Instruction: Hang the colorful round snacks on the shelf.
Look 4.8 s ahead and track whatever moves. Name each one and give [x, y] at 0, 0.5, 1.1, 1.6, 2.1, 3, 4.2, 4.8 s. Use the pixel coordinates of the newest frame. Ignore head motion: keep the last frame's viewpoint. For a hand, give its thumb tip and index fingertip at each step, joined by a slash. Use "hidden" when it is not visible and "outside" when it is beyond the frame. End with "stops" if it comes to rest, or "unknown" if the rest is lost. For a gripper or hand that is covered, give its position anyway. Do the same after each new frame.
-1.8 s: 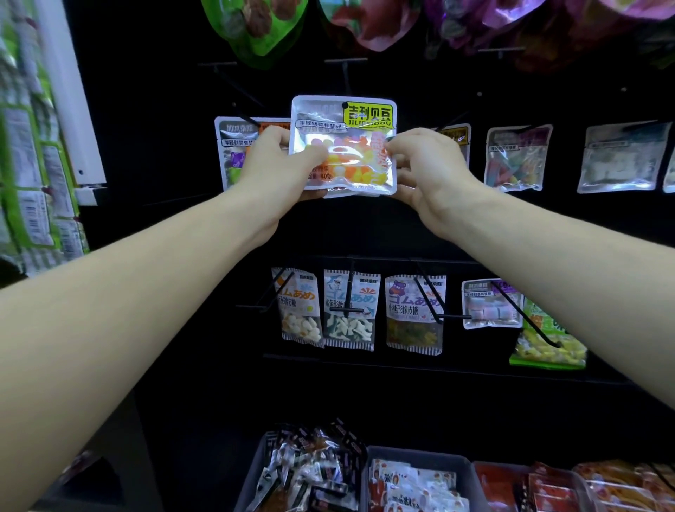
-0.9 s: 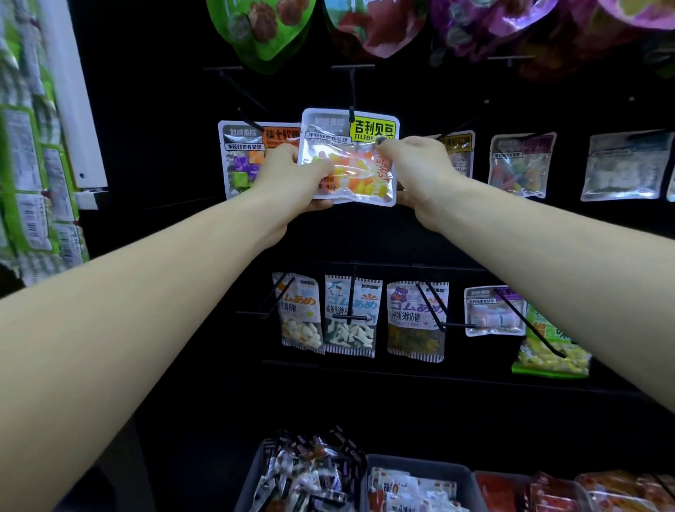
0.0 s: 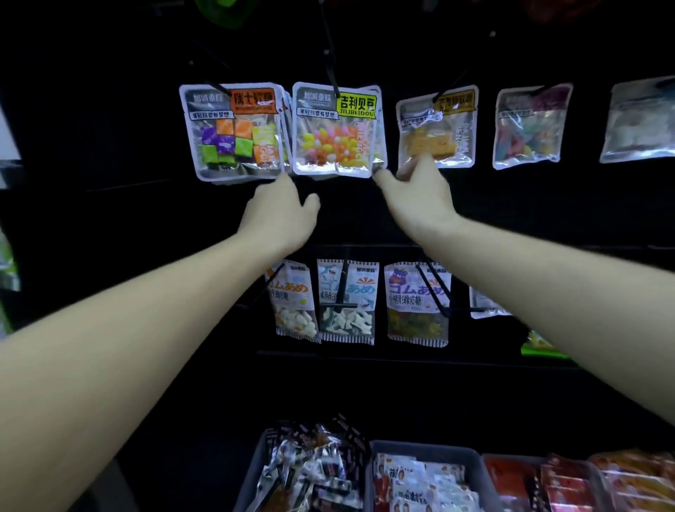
jelly bean packet: hidden outside outside outside outside outside outside [465, 508]
left hand: [313, 192]/[294, 208] [436, 493]/[432, 490] outside outside outside outside outside [393, 493]/[400, 472]
right hand: [379, 162]/[399, 172] [466, 483]/[475, 489] outside outside outside outside outside [489, 502]/[471, 497]

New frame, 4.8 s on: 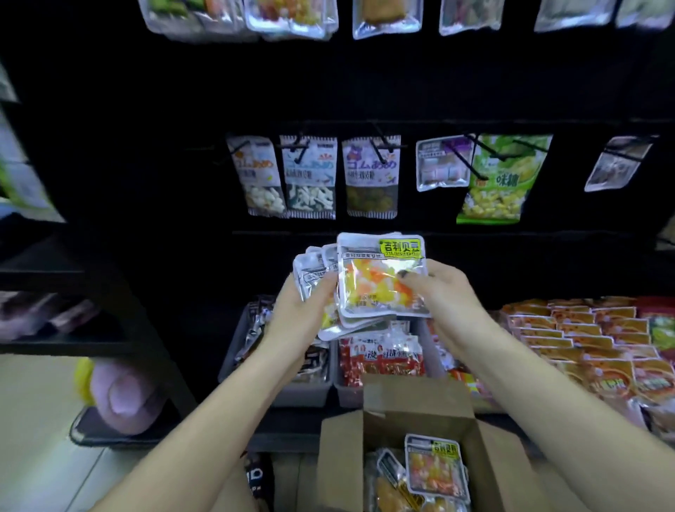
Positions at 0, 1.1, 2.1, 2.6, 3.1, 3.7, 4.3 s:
jelly bean packet: [382, 274] [302, 43] outside outside outside outside outside
jelly bean packet: [332, 285] [251, 112] [243, 70] [255, 87] [261, 100] [259, 97] [263, 64]
left hand: [335, 270]/[341, 263] [233, 84]/[232, 81] [226, 48]/[216, 40] [242, 66]/[229, 58] [253, 84]/[244, 82] [249, 83]/[241, 74] [246, 45]/[241, 31]
right hand: [400, 276]/[389, 276] [332, 56]/[340, 50] outside outside outside outside [267, 40]/[297, 79]

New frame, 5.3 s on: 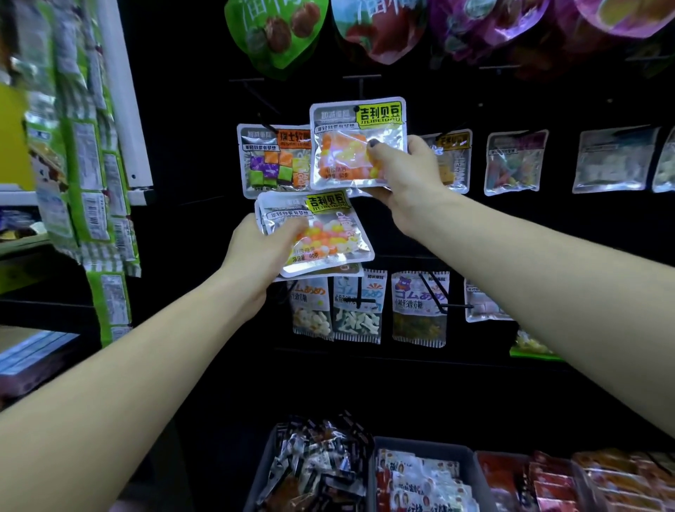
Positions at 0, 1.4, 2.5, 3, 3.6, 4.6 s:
jelly bean packet: [359, 144] [362, 162] hidden hidden hidden hidden
jelly bean packet: [316, 232] [319, 242] [363, 152] [356, 146] [359, 161] [364, 159]
jelly bean packet: hidden hidden [313, 245] [311, 245] [308, 254] [352, 238]
left hand: [308, 218]/[304, 211] [309, 231]/[306, 224] [294, 215]/[295, 218] [295, 216]/[297, 222] [290, 229]/[293, 232] [298, 212]/[296, 232]
right hand: [371, 147]/[377, 146] [378, 194]/[389, 221] [371, 163]/[386, 157] [366, 156]/[381, 147] [362, 157]/[391, 165] [364, 244]/[364, 238]

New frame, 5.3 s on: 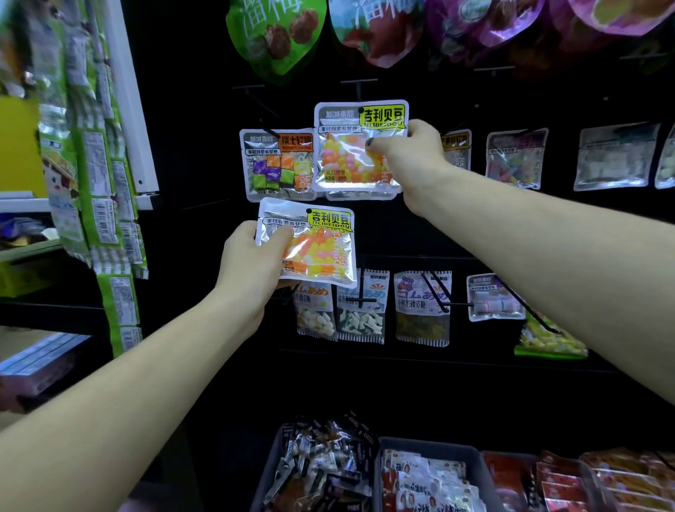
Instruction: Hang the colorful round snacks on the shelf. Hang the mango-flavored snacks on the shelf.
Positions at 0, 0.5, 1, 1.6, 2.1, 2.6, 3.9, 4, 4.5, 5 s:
jelly bean packet: [361, 146] [358, 160] [360, 162] hidden hidden hidden hidden hidden hidden hidden
jelly bean packet: [308, 242] [303, 243] [317, 225] [351, 165] [361, 148] [361, 158] [383, 202] hidden hidden hidden
left hand: [288, 222]/[288, 229] [285, 228]/[286, 236] [297, 209]/[301, 215] [333, 149]/[319, 156] [339, 146]/[323, 158] [333, 159]/[318, 169] [415, 374]/[409, 378] [435, 473]/[431, 471] outside outside
right hand: [366, 142]/[385, 129] [364, 153]/[390, 154] [365, 170]/[392, 185] [357, 166]/[377, 179] [371, 152]/[383, 161] [377, 159]/[390, 160] [445, 379]/[452, 381] [457, 461]/[462, 460] outside outside

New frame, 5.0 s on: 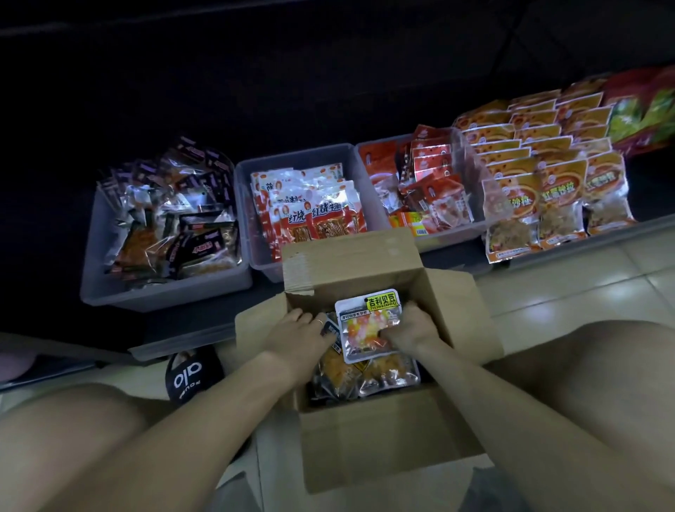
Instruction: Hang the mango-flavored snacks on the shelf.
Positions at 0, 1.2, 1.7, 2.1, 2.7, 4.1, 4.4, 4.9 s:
jelly bean packet: [370, 325] [374, 338] [425, 280] [424, 273] [424, 264] [426, 268] [442, 260] [453, 243]
mango candy packet: hidden hidden [404, 317] [398, 295] [396, 284] [395, 290] [408, 281] [409, 262]
mango candy packet: hidden hidden [416, 340] [396, 322] [395, 309] [395, 314] [407, 307] [404, 287]
mango candy packet: hidden hidden hidden hidden [335, 318] [353, 354] [366, 362] [367, 359]
left hand: [313, 353]/[335, 326] [323, 329]/[334, 317] [336, 344]/[341, 335] [337, 339]/[330, 339] [338, 319]/[320, 320] [345, 353]/[330, 313] [353, 357]/[320, 314] [349, 341]/[354, 331]
right hand: [382, 334]/[393, 320] [393, 337]/[384, 322] [433, 292]/[429, 277] [431, 291]/[429, 279] [430, 281]/[427, 268] [431, 286]/[431, 273] [443, 280]/[444, 268] [446, 261]/[448, 249]

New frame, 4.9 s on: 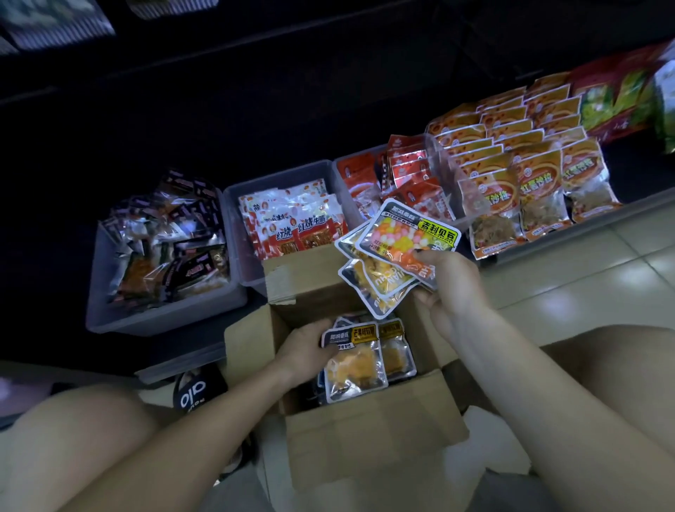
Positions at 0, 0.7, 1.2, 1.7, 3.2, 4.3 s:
jelly bean packet: [409, 242] [298, 208] [54, 68] hidden hidden hidden
mango candy packet: [377, 264] [284, 253] [91, 187] hidden hidden hidden
mango candy packet: [374, 288] [295, 298] [130, 252] hidden hidden hidden
mango candy packet: [353, 362] [249, 322] [92, 303] outside hidden hidden
left hand: [334, 346]/[339, 336] [199, 267]/[238, 256] outside/[82, 145] unknown
right hand: [409, 260]/[413, 248] [339, 227]/[322, 211] [189, 124]/[175, 93] unknown

